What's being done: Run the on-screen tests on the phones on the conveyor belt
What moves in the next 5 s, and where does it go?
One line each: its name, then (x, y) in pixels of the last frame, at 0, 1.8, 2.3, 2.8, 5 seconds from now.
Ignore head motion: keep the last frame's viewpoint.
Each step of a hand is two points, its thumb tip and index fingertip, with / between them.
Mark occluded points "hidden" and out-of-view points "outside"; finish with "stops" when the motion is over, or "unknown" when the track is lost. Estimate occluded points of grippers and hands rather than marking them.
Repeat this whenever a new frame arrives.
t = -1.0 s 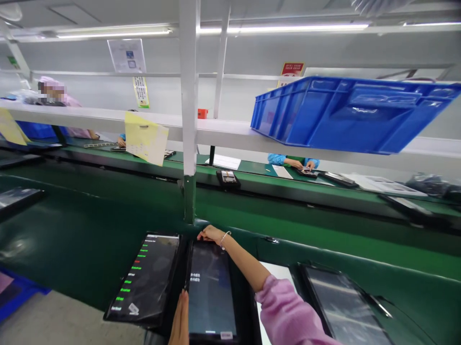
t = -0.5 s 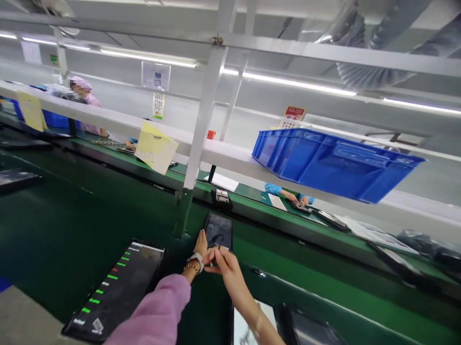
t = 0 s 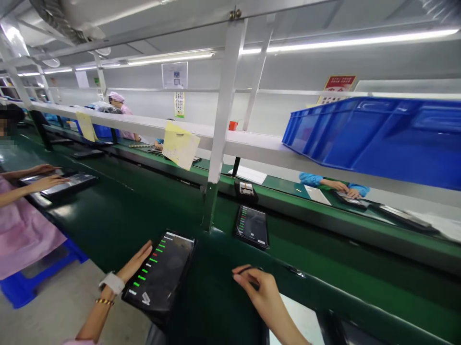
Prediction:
black tablet in protective film: (161, 272) (207, 308) (222, 277) stops
left hand: (154, 247)/(153, 241) (179, 311)/(178, 289) unknown
right hand: (235, 276)/(239, 290) (243, 264)/(242, 254) outside outside (234, 264)/(232, 259)

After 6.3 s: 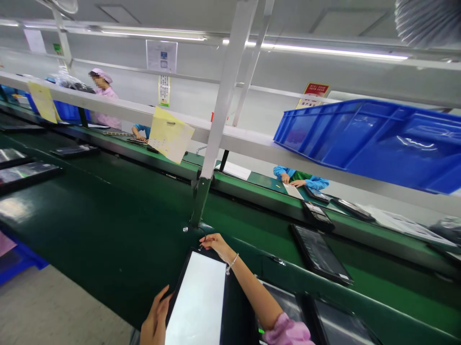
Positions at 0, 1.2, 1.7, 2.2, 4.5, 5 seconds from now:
black tablet in protective film: (198, 302) (211, 293) stops
black tablet in protective film: (284, 307) outside outside (296, 277) (333, 244) (333, 244)
black tablet in protective film: (342, 324) (342, 324) (342, 324) (342, 324) outside hidden
left hand: (164, 293)/(168, 290) outside/(249, 322) unknown
right hand: (200, 244)/(200, 242) (245, 243)/(246, 239) (257, 255)/(258, 264) (325, 265)/(312, 271) (294, 285)/(287, 282) (298, 263)/(294, 269)

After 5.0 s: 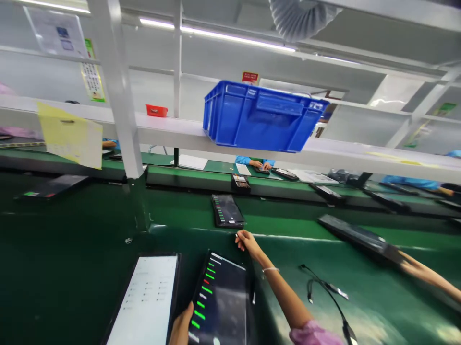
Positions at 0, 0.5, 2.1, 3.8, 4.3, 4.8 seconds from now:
black tablet in protective film: (146, 300) (146, 300) (146, 300) hidden hidden (163, 292)

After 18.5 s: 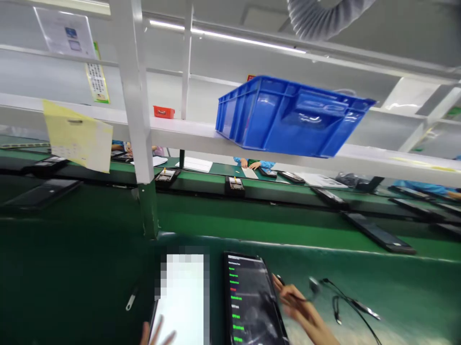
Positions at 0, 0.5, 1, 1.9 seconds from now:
black tablet in protective film: (252, 299) (246, 250) (242, 220) (254, 220)
short black adapter cable: (306, 293) (283, 270) (269, 255) (274, 258)

